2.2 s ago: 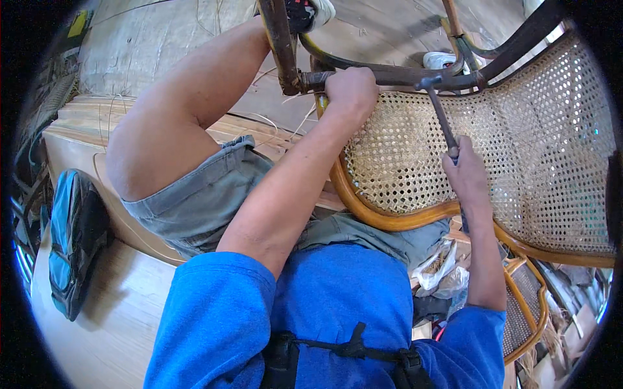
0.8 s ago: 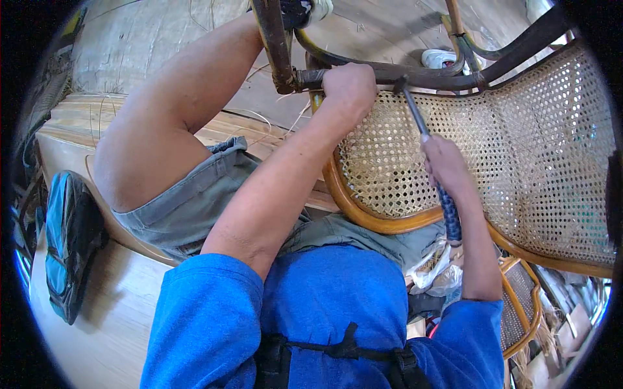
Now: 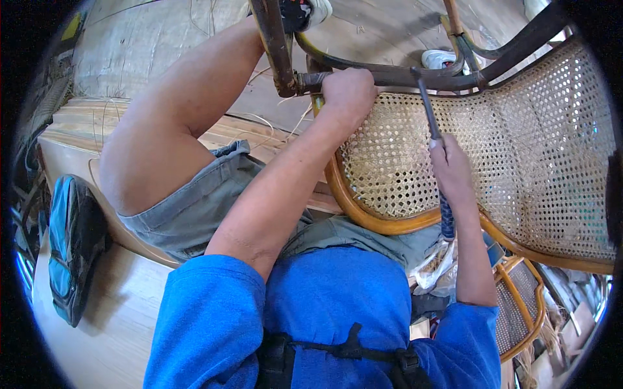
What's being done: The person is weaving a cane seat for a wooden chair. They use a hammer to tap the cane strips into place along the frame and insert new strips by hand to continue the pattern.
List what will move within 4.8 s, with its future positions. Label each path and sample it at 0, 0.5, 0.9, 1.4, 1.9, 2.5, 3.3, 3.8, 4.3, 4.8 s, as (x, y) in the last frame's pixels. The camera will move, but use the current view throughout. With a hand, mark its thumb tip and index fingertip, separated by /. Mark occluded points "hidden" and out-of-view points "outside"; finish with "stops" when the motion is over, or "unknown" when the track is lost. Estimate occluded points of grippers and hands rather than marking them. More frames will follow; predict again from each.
hammer with blue wrapped handle: (438, 148) (433, 153) (429, 157) (453, 155) (460, 154) stops
left hand: (372, 92)/(359, 92) (376, 93)/(358, 92) (374, 92)/(356, 92) (372, 84)/(352, 89) (341, 67)/(418, 105) (347, 83)/(421, 113) (398, 114)/(403, 118) (410, 130)/(403, 129) (361, 93)/(349, 94) (361, 86)/(349, 88)
right hand: (430, 143)/(433, 149) (422, 140)/(426, 151) (421, 140)/(426, 149) (445, 150)/(454, 148) (441, 142)/(442, 130) (396, 147)/(401, 141) (424, 136)/(422, 132) (424, 132)/(421, 129) (402, 93)/(401, 90) (396, 92)/(394, 87)

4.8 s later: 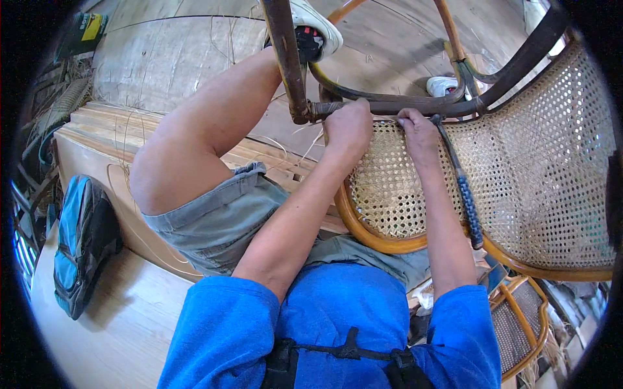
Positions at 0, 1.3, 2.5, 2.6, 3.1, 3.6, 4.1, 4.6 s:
hammer with blue wrapped handle: (460, 177) (460, 177) (462, 175) (464, 181) (443, 185) (422, 182) (418, 179) (419, 176)
left hand: (369, 114)/(358, 115) (386, 120)/(377, 125) (365, 120)/(360, 125) (369, 119)/(359, 123) (362, 119)/(346, 118) stops
right hand: (402, 120)/(400, 115) (400, 127)/(395, 119) (455, 162)/(461, 150) (458, 178)/(464, 168) (436, 186)/(443, 186) (414, 167)/(422, 179) (409, 165)/(418, 175) (411, 165)/(417, 177)

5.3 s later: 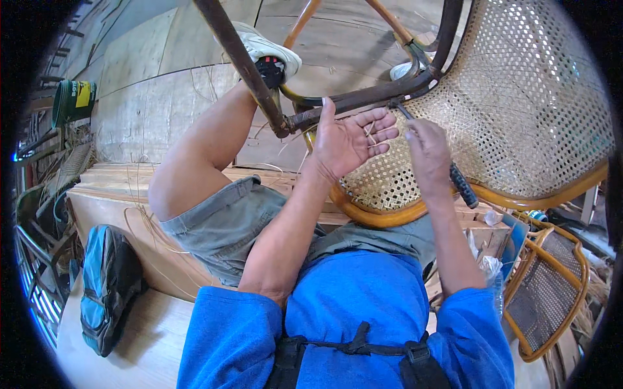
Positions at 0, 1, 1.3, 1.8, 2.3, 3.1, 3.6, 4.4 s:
left hand: (325, 99)/(386, 113) (376, 123)/(380, 135) (377, 120)/(379, 123) (379, 133)/(374, 132) (339, 122)/(335, 122) (337, 119)/(335, 118) (347, 111)/(343, 119) (349, 117)/(345, 124)
right hand: (410, 137)/(409, 125) (385, 121)/(383, 120) (386, 115)/(383, 113) (384, 125)/(382, 125) (371, 108)/(369, 107) (363, 111)/(362, 108) (363, 111)/(362, 105) (366, 118)/(360, 115)

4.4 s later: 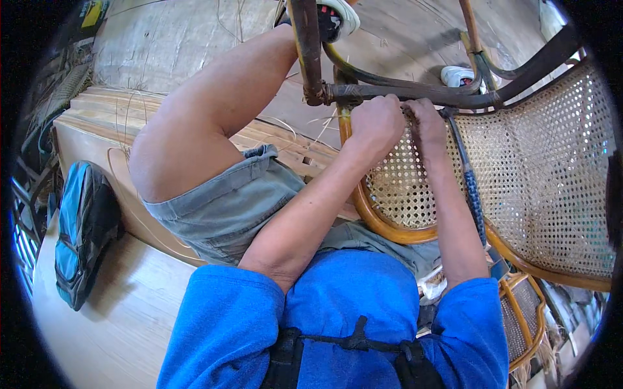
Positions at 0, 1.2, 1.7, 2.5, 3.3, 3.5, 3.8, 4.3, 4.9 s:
hammer with blue wrapped handle: (469, 173) (469, 173) (447, 172) (448, 168) (431, 171) (435, 167) (434, 167) (432, 173) (457, 174)
left hand: (397, 108)/(388, 113) (380, 102)/(372, 103) (384, 101)/(368, 101) (383, 102)/(369, 101) (381, 102)/(368, 101) (381, 101)/(368, 101) (382, 102)/(369, 102) (378, 100)/(368, 101) (411, 128)/(398, 109)
right hand: (410, 114)/(405, 107) (439, 123)/(441, 111) (445, 169)/(442, 180) (434, 164)/(436, 172) (426, 160)/(428, 173) (430, 157)/(428, 174) (430, 155)/(429, 172) (426, 156)/(426, 174) (445, 179)/(449, 178)

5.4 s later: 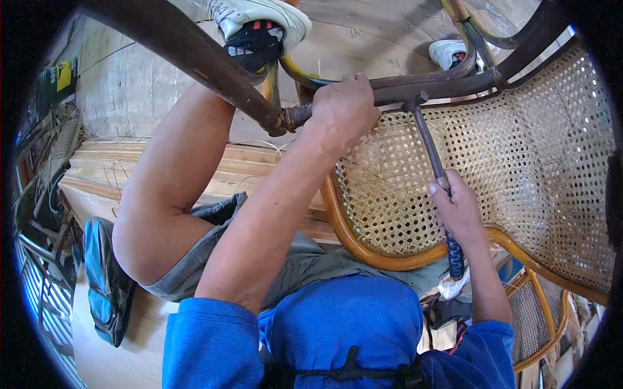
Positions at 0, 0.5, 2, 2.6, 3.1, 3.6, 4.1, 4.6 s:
hammer with blue wrapped handle: (443, 182) (442, 182) (437, 179) (431, 176) (428, 179) (427, 182) (445, 176) (440, 182)
left hand: (374, 109)/(356, 91) (378, 116)/(358, 97) (371, 108)/(358, 91) (367, 110)/(356, 93) (369, 111)/(357, 92) (370, 108)/(360, 85) (397, 130)/(389, 114) (391, 138)/(379, 128)
right hand: (430, 188)/(437, 191) (431, 187)/(436, 190) (427, 177)/(437, 184) (421, 177)/(430, 185) (418, 178)/(430, 185) (418, 179)/(428, 185) (435, 172)/(442, 182) (431, 177)/(439, 187)

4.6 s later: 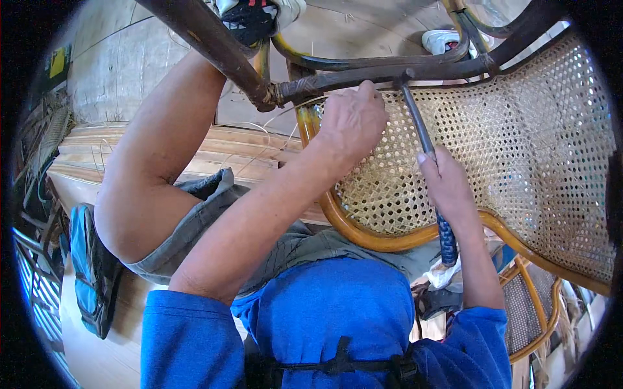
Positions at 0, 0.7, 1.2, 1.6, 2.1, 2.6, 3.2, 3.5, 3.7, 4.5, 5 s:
hammer with blue wrapped handle: (431, 160) (423, 159) (443, 154) (441, 160) (445, 159) (450, 154) (464, 154) (472, 157) (478, 154) (475, 158) (475, 158)
left hand: (381, 116)/(369, 106) (385, 129)/(371, 117) (387, 128)/(372, 104) (388, 124)/(379, 93) (384, 123)/(380, 90) (389, 123)/(381, 92) (387, 125)/(380, 92) (391, 116)/(376, 98) (367, 74)/(393, 102) (406, 182)/(423, 178) (385, 170)/(435, 192)
right hand: (422, 155)/(431, 166) (415, 150)/(426, 159) (432, 149)/(440, 158) (431, 152)/(442, 162) (436, 153)/(443, 165) (439, 149)/(445, 161) (452, 146)/(458, 158) (465, 148)/(473, 152) (475, 149)/(485, 139) (432, 262)/(430, 258) (404, 207)/(415, 197)

